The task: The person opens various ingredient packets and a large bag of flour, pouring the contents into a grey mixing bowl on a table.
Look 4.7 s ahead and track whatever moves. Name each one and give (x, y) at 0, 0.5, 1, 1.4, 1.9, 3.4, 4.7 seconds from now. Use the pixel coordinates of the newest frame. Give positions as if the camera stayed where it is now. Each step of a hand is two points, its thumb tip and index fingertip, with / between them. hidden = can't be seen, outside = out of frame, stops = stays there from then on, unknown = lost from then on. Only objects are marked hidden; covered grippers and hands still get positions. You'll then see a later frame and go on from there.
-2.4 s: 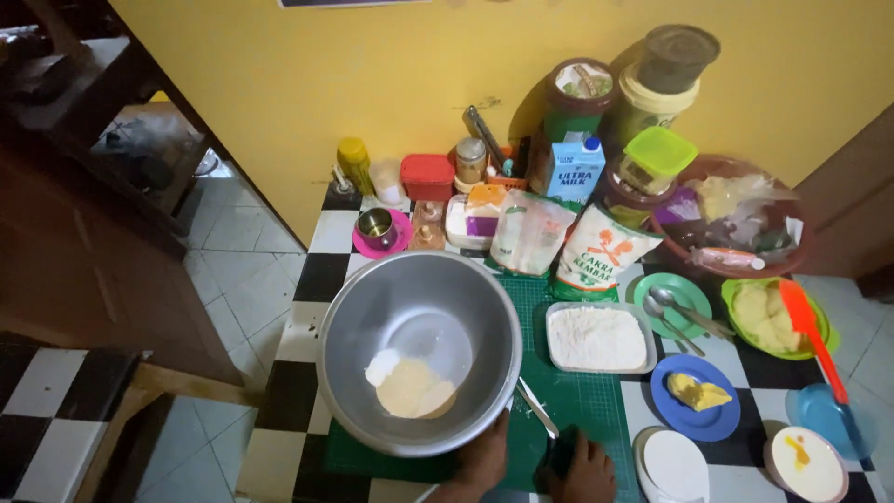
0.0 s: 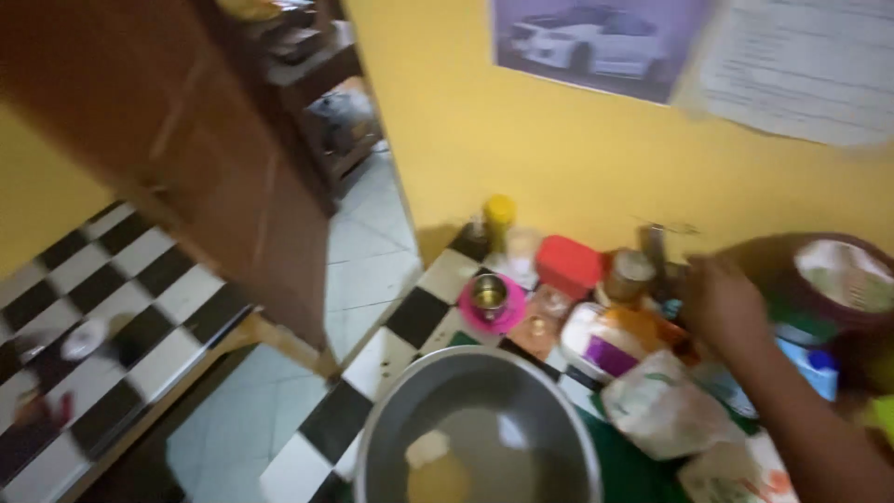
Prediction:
clear rectangular plastic container: outside outside outside outside outside outside (450, 453)
large grey mixing bowl: (478, 447) (478, 447) (478, 447) (478, 447) (464, 465) (452, 467) (452, 467)

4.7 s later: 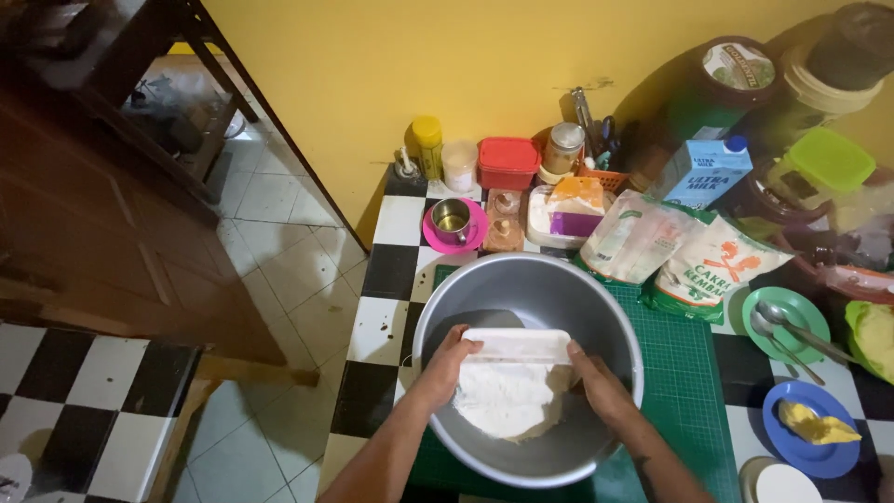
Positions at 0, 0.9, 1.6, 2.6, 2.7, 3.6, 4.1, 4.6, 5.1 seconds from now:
clear rectangular plastic container: (514, 363) (526, 374) (529, 359) (528, 344) (523, 345) (551, 354) (737, 441) (784, 501) (725, 441)
small white kitchen scale: (782, 485) (782, 485) (782, 485) (782, 485) (782, 485) (782, 485) (782, 485) (782, 485) (790, 502)
left hand: (476, 342)/(477, 336) (510, 405)/(486, 326) (518, 409)/(487, 326) (512, 389)/(475, 312) (511, 391)/(476, 313) (493, 316)/(523, 337) (617, 416)/(608, 395) outside (680, 465)/(678, 478)
right hand: (576, 343)/(571, 358) (579, 368)/(573, 343) (584, 349)/(603, 315) (608, 336)/(604, 316) (602, 315)/(593, 304) (621, 346)/(622, 335) (818, 461)/(812, 469) (833, 498)/(818, 501) outside/(787, 467)

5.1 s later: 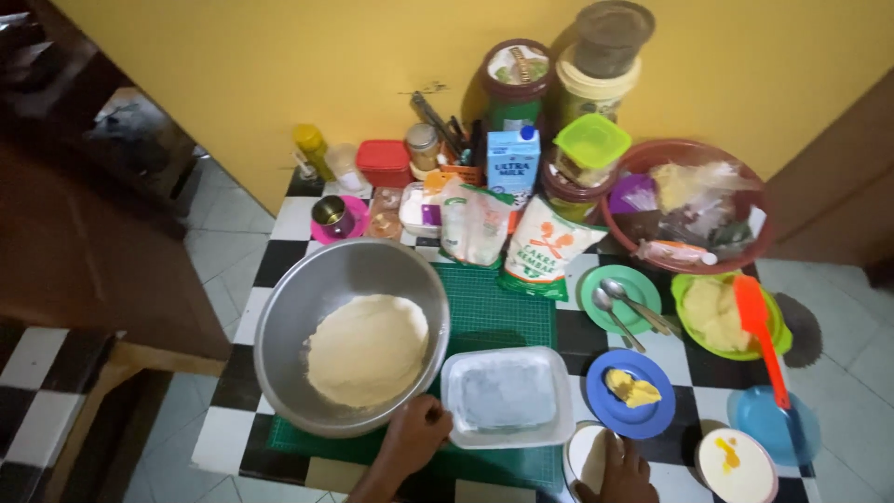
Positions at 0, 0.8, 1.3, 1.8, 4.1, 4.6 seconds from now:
clear rectangular plastic container: (506, 397) (496, 357) (508, 382) stops
small white kitchen scale: (588, 458) (511, 432) (512, 405) stops
left hand: (454, 416)/(448, 427) (441, 372)/(433, 386) (451, 391)/(440, 403) (461, 394)/(456, 404) unknown
right hand: (572, 483)/(614, 432) (498, 426)/(540, 393) (515, 448)/(544, 407) (567, 501)/(572, 460) (493, 267)/(504, 251) (485, 220)/(487, 211)

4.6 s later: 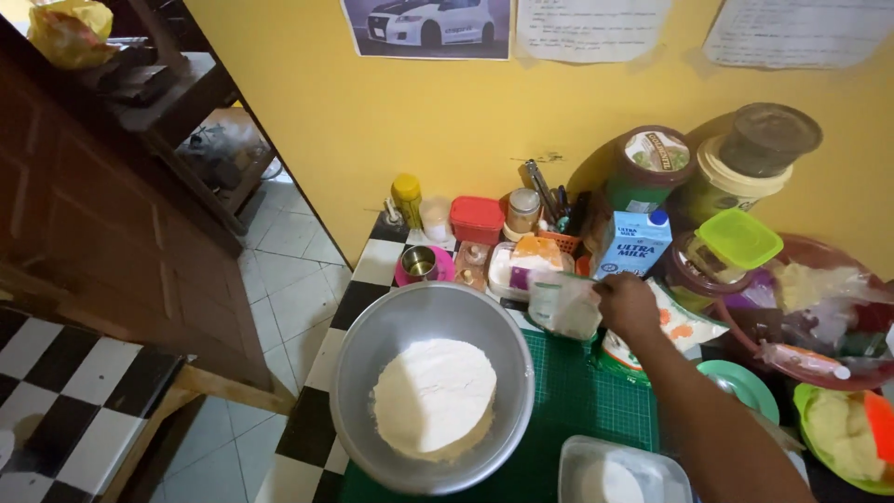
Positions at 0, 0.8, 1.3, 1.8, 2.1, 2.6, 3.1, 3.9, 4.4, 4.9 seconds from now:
nearly empty green and clear flour bag: (564, 303) outside outside outside outside outside outside outside outside outside
right hand: (597, 297)/(598, 288) outside outside outside outside outside outside outside outside outside

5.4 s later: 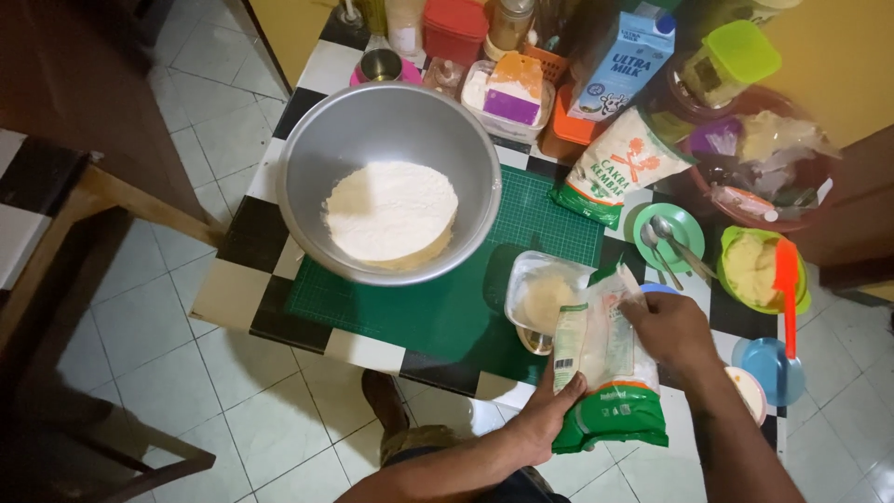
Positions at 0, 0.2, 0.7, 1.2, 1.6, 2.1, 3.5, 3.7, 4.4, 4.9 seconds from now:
nearly empty green and clear flour bag: (609, 363) (611, 362) (617, 357) (618, 357) (615, 351) (635, 354) (662, 358) (668, 358) (682, 357) (676, 354)
left hand: (582, 370)/(572, 344) (582, 373)/(588, 360) (592, 379)/(597, 362) (597, 380)/(599, 359) (597, 384)/(596, 360) (627, 398)/(606, 363) (626, 333)/(621, 326) (631, 330)/(624, 325) (641, 324)/(637, 328) (633, 323)/(637, 323)
right hand: (628, 301)/(639, 332) (623, 303)/(643, 331) (625, 296)/(637, 322) (621, 292)/(636, 319) (648, 312)/(648, 308) (646, 398)/(702, 385) (733, 418)/(745, 404) (743, 412)/(749, 401) (745, 396)/(734, 429) (748, 383)/(746, 422)

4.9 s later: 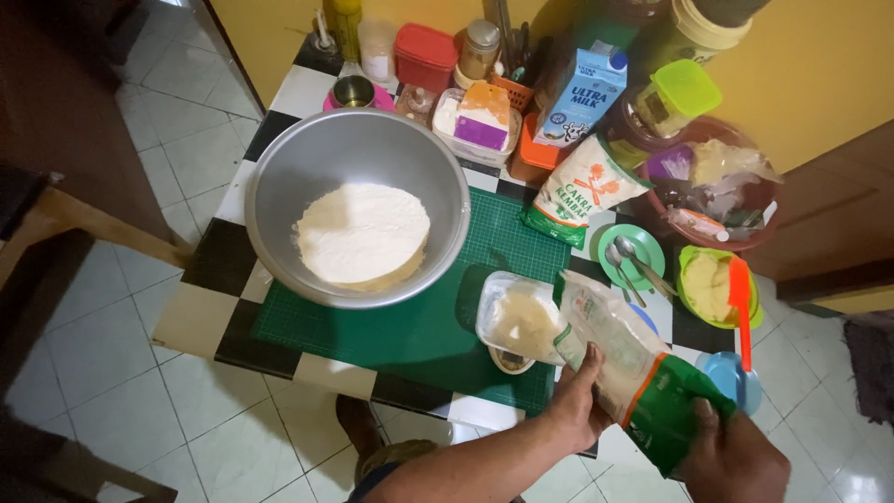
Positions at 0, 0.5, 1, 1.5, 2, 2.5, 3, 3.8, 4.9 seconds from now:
nearly empty green and clear flour bag: (636, 370) (609, 356) (587, 344) (600, 337) (624, 352) (638, 359) (639, 351) (632, 345) (594, 331)
left hand: (595, 342)/(600, 340) (570, 334)/(581, 330) (554, 322)/(576, 325) (566, 320)/(587, 328) (594, 337)/(606, 341) (606, 343)/(622, 348) (608, 341)/(621, 346) (600, 336)/(618, 345) (569, 326)/(595, 339)
right hand: (701, 397)/(701, 435) (676, 382)/(676, 403) (651, 360)/(652, 392) (668, 360)/(677, 391) (697, 383)/(694, 394) (711, 387)/(715, 417) (713, 378)/(719, 405) (699, 371)/(706, 400) (657, 347)/(668, 379)

